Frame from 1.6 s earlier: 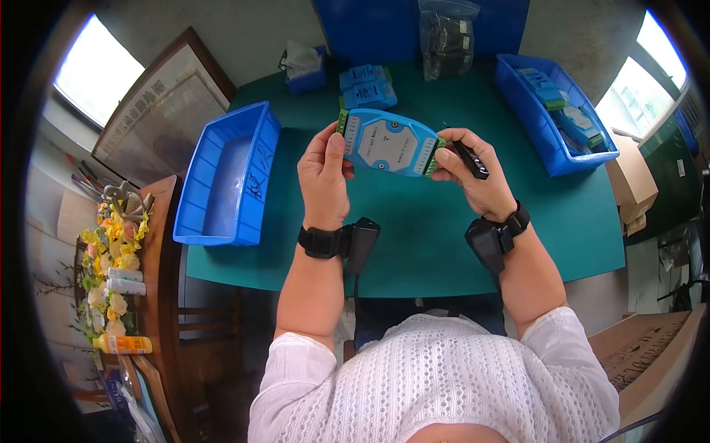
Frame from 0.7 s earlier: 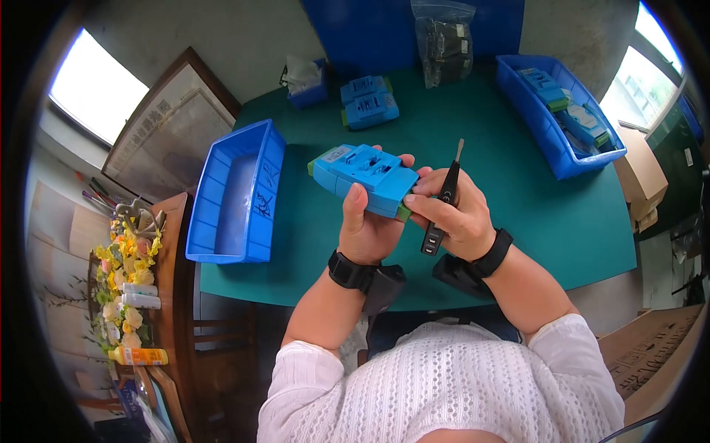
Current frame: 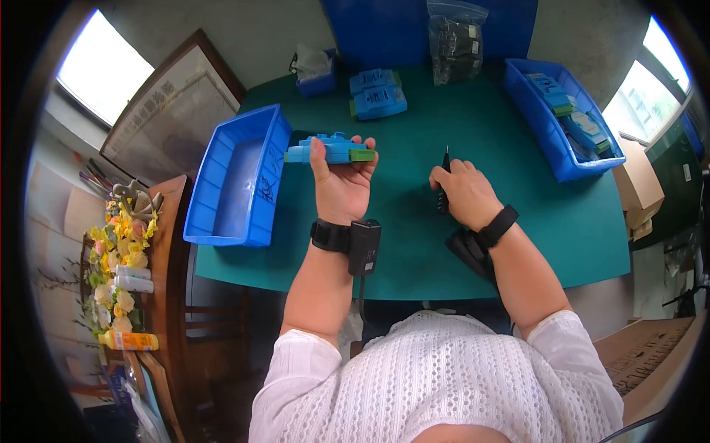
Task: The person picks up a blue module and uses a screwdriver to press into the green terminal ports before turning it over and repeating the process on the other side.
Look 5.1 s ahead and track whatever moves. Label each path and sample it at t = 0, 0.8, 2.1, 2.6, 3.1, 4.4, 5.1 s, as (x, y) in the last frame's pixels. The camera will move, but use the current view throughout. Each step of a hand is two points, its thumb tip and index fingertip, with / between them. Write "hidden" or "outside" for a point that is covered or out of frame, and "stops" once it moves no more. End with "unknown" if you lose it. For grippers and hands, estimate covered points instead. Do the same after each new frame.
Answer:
blue module with grey faceplate: (330, 151) (326, 146) (359, 154) (369, 157) (375, 151) (390, 148) (380, 155)
black screwdriver: (445, 181) (433, 200) stops
blue module with white label: (549, 93) (544, 85) (444, 109) (444, 125) (431, 142) (444, 136) (437, 139)
green terminal block: (362, 155) (356, 160) (390, 196) (398, 198) (399, 192) (402, 191) (390, 195)
left hand: (311, 142)/(341, 139) (299, 144)/(339, 129) (349, 178)/(382, 122) (377, 177)/(382, 123) (338, 138)/(382, 135) (391, 154)/(369, 134) (353, 144)/(392, 131)
right hand: (450, 191)/(441, 184) (545, 81)/(559, 74) (456, 142)/(467, 110) (458, 152)/(455, 125) (456, 155)/(439, 137) (461, 155)/(453, 122) (459, 158)/(447, 123)

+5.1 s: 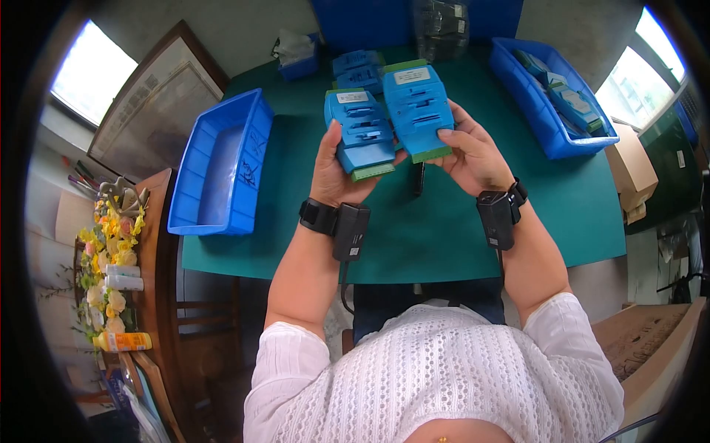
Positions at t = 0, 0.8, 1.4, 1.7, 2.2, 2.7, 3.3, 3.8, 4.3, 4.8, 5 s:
blue module with grey faceplate: (361, 131) (363, 124) (366, 126) (367, 127) (355, 120) (354, 120) (423, 108) (407, 164) (409, 169) (407, 173) (409, 165)
blue module with white label: (419, 111) (419, 112) (419, 114) (420, 115) (556, 76) (553, 87) (556, 94) stops
green terminal block: (373, 172) (377, 165) (378, 162) (378, 158) (371, 157) (369, 146) (462, 86) (405, 123) (405, 125) (403, 126) (404, 120)
left hand: (331, 119)/(374, 106) (338, 120)/(365, 106) (335, 117)/(363, 106) (332, 118)/(363, 105) (325, 116)/(359, 94) (318, 117)/(358, 95) (348, 129)/(369, 129) (409, 166)/(372, 103) (410, 168)/(377, 111) (407, 160)/(383, 117) (407, 160)/(377, 107)
right hand: (444, 131)/(431, 97) (442, 128)/(427, 104) (443, 123)/(426, 107) (443, 122)/(424, 112) (567, 87)/(580, 73) (562, 85)/(571, 68) (438, 121)/(451, 85) (415, 156)/(424, 101) (415, 163)/(423, 107) (412, 155)/(418, 112) (414, 152)/(423, 106)

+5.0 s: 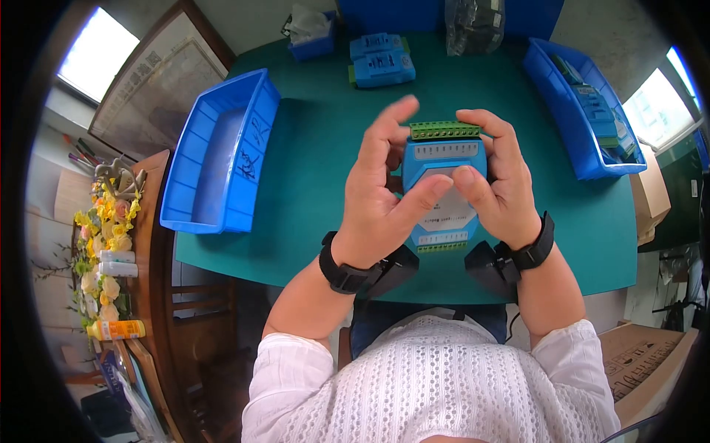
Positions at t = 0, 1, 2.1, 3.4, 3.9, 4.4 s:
green terminal block: (444, 131) (473, 150) (510, 144) (473, 151) (457, 130) (451, 124)
left hand: (445, 185)/(409, 108) (451, 196)/(442, 145) (445, 197)/(437, 140) (449, 197)/(437, 140) (439, 178)/(408, 96) (440, 176)/(406, 90)
right hand: (452, 173)/(467, 114) (457, 160)/(476, 151) (526, 111)/(480, 120) (480, 165)/(481, 140) (453, 185)/(462, 112) (445, 191)/(463, 113)

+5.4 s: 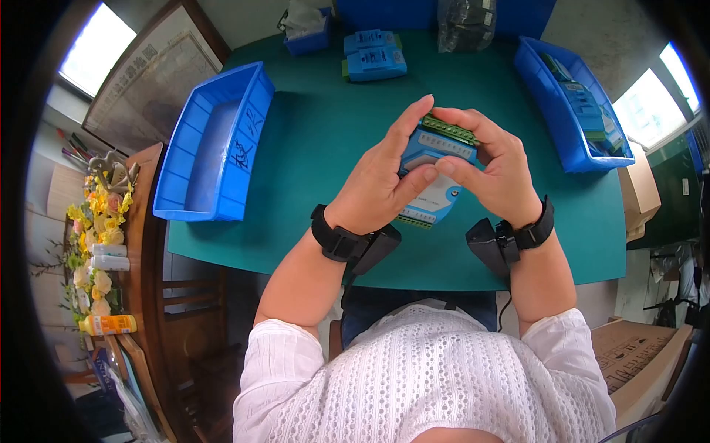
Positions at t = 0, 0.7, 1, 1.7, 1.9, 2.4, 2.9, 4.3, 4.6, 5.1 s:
blue module with grey faceplate: (436, 172) (428, 165) (425, 168) (428, 155) (425, 137) (424, 134) (428, 136) (445, 120) (438, 114) (419, 96)
green terminal block: (449, 130) (434, 112) (433, 118) (432, 116) (434, 131) (433, 186) (433, 139) (490, 100) (484, 95) (474, 99)
left hand: (437, 172)/(424, 98) (429, 154)/(412, 91) (425, 149)/(415, 98) (423, 150)/(406, 96) (422, 157)/(407, 112) (423, 167)/(421, 154) (422, 159)/(410, 118) (409, 134)/(403, 110) (401, 127)/(395, 105) (386, 114)/(402, 111)
right hand: (440, 162)/(438, 113) (428, 161)/(456, 101) (428, 154)/(453, 110) (431, 155)/(457, 99) (433, 160)/(440, 115) (455, 163)/(448, 145) (441, 158)/(448, 117) (501, 98)/(480, 102) (507, 98)/(479, 96) (477, 108)/(463, 108)

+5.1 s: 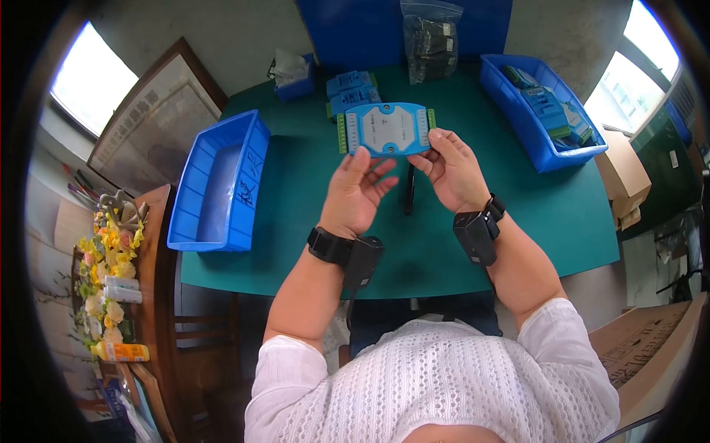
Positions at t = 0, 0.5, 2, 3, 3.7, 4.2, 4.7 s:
blue module with grey faceplate: (386, 128) (319, 133) (367, 151) stops
black screwdriver: (409, 186) (405, 185) (444, 146) (447, 151) stops
green terminal block: (432, 123) (363, 140) (394, 188) stops
left hand: (360, 147)/(374, 143) (312, 141)/(322, 133) (368, 156)/(360, 139) stops
right hand: (436, 130)/(426, 132) (421, 188)/(400, 182) (470, 133)/(466, 128) (464, 147)/(463, 140) stops

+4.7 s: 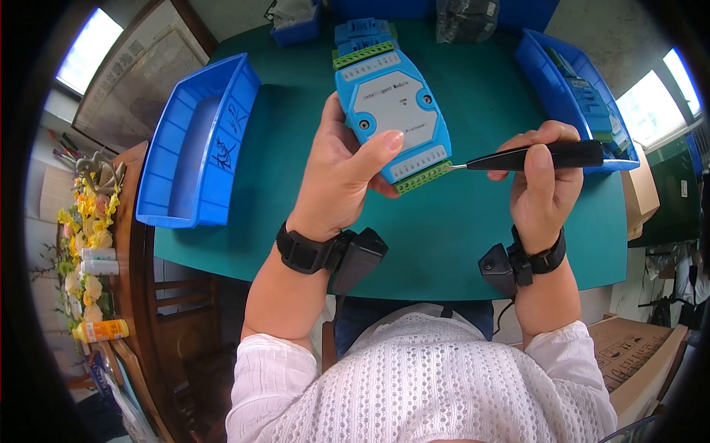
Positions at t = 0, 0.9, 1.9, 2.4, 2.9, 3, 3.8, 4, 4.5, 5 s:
black screwdriver: (530, 157) (524, 159) (518, 162) (519, 163) (518, 165) (518, 164) (513, 165) (506, 167) stops
left hand: (403, 131)/(377, 94) (408, 132)/(381, 95) (412, 135)/(382, 95) stops
right hand: (534, 147)/(532, 132) (526, 152)/(523, 136) (513, 155)/(514, 139) (509, 157)/(512, 140) (509, 157)/(512, 140) (515, 159)/(516, 142) (505, 159)/(511, 142) (499, 162)/(506, 143) (501, 165)/(503, 148) (497, 168)/(501, 149)

